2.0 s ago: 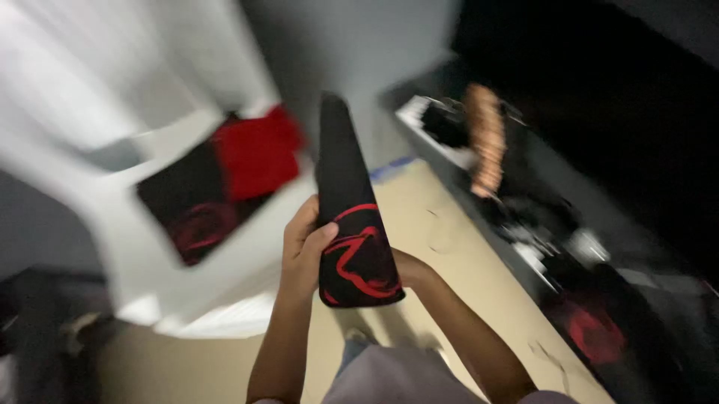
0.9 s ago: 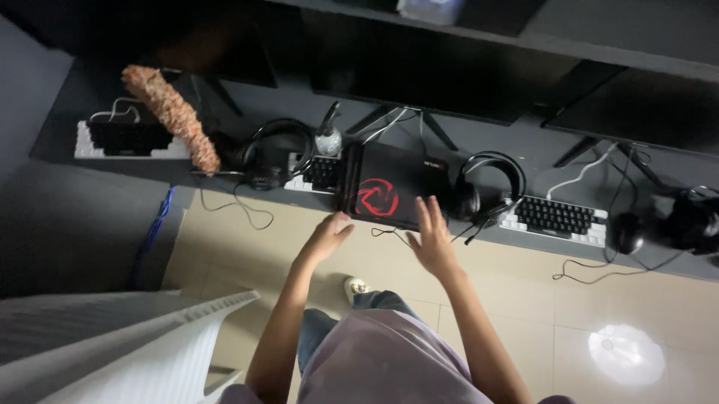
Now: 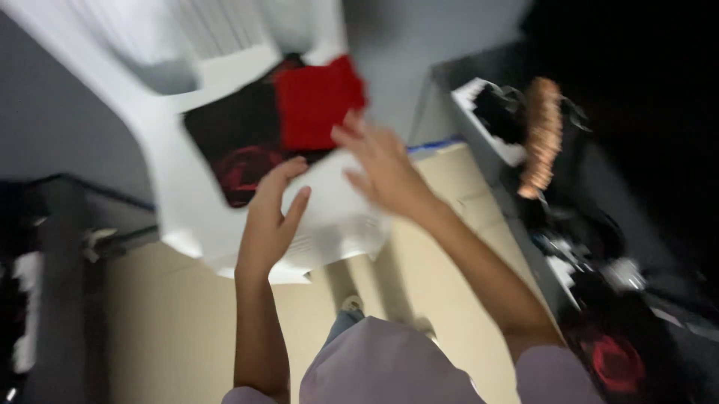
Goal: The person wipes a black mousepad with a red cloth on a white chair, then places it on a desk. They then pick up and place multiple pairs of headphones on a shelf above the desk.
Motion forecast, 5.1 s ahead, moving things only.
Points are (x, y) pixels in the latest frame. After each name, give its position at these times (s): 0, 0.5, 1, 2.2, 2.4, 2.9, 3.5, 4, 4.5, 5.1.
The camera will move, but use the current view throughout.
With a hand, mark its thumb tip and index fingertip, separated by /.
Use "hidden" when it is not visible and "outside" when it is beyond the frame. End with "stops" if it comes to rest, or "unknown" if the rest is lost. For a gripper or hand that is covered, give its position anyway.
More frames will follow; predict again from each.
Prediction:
red cloth: (318, 103) (278, 158) (219, 115) (308, 85) (301, 76) (299, 112) (306, 112) stops
black mousepad with red logo: (249, 137) (249, 137) (249, 137) (249, 137) (248, 134) (281, 186) (499, 259) (658, 388) (638, 369) (638, 369)
left hand: (307, 189)/(300, 166) (242, 189)/(206, 154) (231, 187)/(181, 152) (249, 185)/(232, 154) (237, 181)/(232, 165) (265, 201)/(263, 191) (530, 287)/(547, 277) (655, 360)/(661, 363) (572, 352)/(575, 338) (422, 238)/(425, 208)
right hand: (347, 175)/(339, 131) (256, 200)/(242, 170) (212, 152)/(186, 116) (300, 114)/(280, 77) (286, 101)/(272, 63) (285, 138)/(276, 107) (499, 286)/(503, 264) outside (606, 397)/(648, 391) (430, 253)/(434, 202)

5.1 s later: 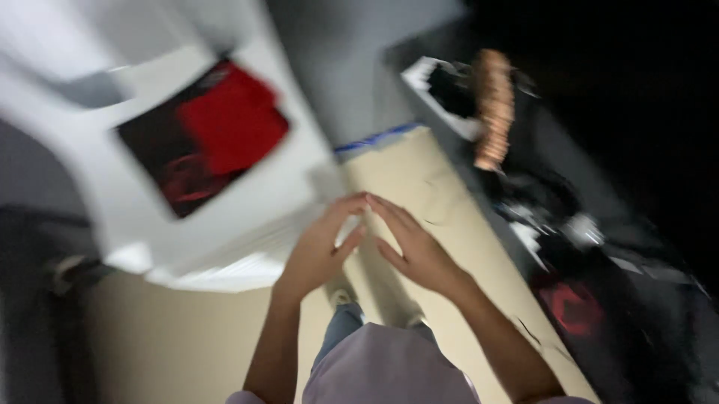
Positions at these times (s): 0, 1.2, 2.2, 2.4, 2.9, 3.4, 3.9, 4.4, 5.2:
red cloth: (233, 121) (163, 129) (260, 137) (279, 141) (258, 109) stops
black mousepad with red logo: (180, 151) (180, 151) (180, 151) (180, 151) (181, 176) (375, 214) (567, 326) (620, 331) (599, 318)
left hand: (364, 231)/(365, 201) (166, 189)/(152, 179) (195, 189)/(158, 156) (190, 181)/(156, 151) (135, 174)/(128, 150) (405, 232)/(417, 227) (578, 305)/(590, 307) (568, 302)/(577, 292) (396, 220)/(400, 196)
right hand: (379, 244)/(375, 194) (170, 142)/(130, 115) (254, 153)/(226, 119) (272, 154)/(250, 122) (242, 126)/(235, 86) (384, 258)/(378, 229) (598, 379)/(601, 362) (610, 381)/(649, 380) (413, 234)/(410, 190)

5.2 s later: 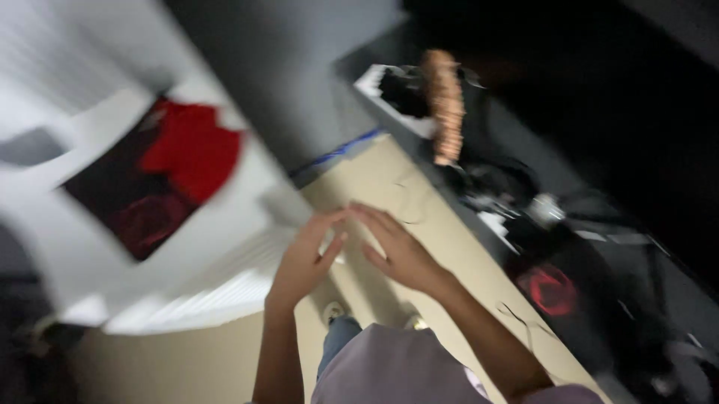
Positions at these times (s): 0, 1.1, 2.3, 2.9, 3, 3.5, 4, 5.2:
red cloth: (193, 148) (166, 190) (193, 124) (173, 147) stops
black mousepad with red logo: (129, 191) (129, 191) (100, 192) (177, 234) (255, 249) (520, 303) (644, 313) (506, 293)
left hand: (343, 238)/(345, 214) (143, 235)/(79, 214) (132, 237)/(75, 209) (205, 291)/(174, 222) (269, 311)/(254, 230) (515, 336)/(530, 279) (547, 281)/(566, 263) (205, 236)/(185, 209)
right hand: (363, 249)/(352, 208) (193, 208)/(180, 182) (202, 138)/(180, 107) (272, 260)/(239, 237) (302, 275)/(289, 263) (501, 332)/(500, 326) (637, 358)/(679, 352) (254, 205)/(225, 169)

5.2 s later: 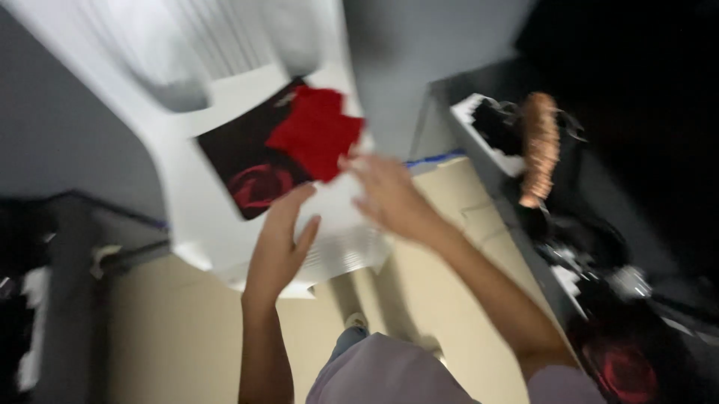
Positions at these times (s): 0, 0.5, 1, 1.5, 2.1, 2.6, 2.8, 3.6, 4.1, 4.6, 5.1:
red cloth: (317, 132) (264, 181) (211, 124) (301, 99) (305, 143) (324, 116) (339, 145) (338, 146) (336, 147) (302, 170) (294, 169)
black mousepad with red logo: (258, 151) (258, 151) (258, 151) (258, 151) (258, 151) (258, 151) (258, 151) (258, 151) (250, 140) (186, 178) (382, 253)
left hand: (317, 219)/(308, 189) (264, 210)/(207, 160) (263, 207)/(213, 165) (268, 209)/(214, 165) (263, 205)/(232, 174) (253, 195)/(219, 180) (261, 194)/(228, 185) (256, 175)/(220, 154) (260, 175)/(256, 158) (239, 191)/(226, 170) (367, 271)/(359, 255)
right hand: (358, 201)/(346, 162) (272, 205)/(250, 181) (214, 143)/(189, 114) (301, 122)/(282, 93) (317, 163)/(290, 134) (317, 140)/(304, 103) (326, 163)/(322, 126) (321, 164)/(325, 128) (321, 160)/(323, 127) (290, 182)/(282, 151) (388, 249)/(367, 239)

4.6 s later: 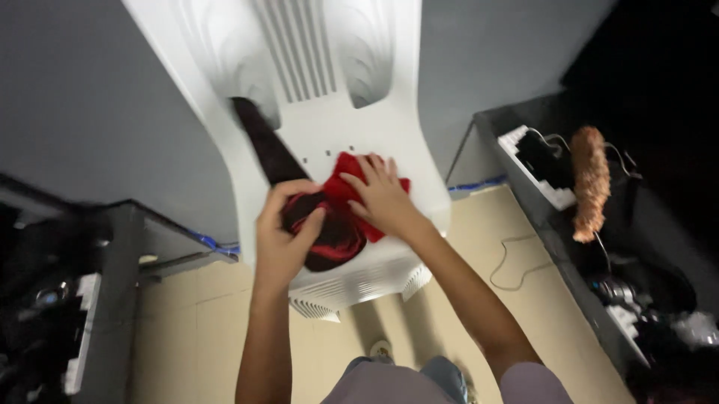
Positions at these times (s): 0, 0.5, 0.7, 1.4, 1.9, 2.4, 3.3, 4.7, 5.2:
black mousepad with red logo: (298, 196) (501, 279) (631, 326) outside outside outside outside outside outside
left hand: (321, 211)/(312, 190) (437, 299)/(430, 282) (549, 329)/(559, 309) outside (631, 388)/(631, 350) (649, 386)/(630, 357) (641, 387)/(636, 371) (610, 366)/(599, 343) (644, 364)/(625, 354)
right hand: (352, 204)/(347, 174) (446, 277)/(422, 265) (537, 349)/(522, 322) outside outside outside outside outside outside

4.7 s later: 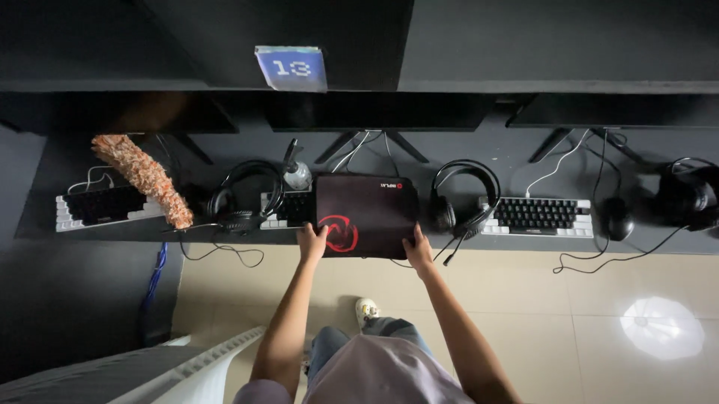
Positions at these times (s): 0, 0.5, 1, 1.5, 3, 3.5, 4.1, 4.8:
black mousepad with red logo: (365, 215) (363, 214) (360, 213) (372, 217) outside outside outside outside
left hand: (327, 225)/(312, 221) (322, 213)/(316, 216) (329, 209)/(313, 219) (357, 202)/(348, 200) outside outside outside outside
right hand: (404, 239)/(416, 219) (400, 226)/(412, 219) (397, 221)/(411, 227) (402, 231)/(413, 225) outside/(2, 393) outside outside outside

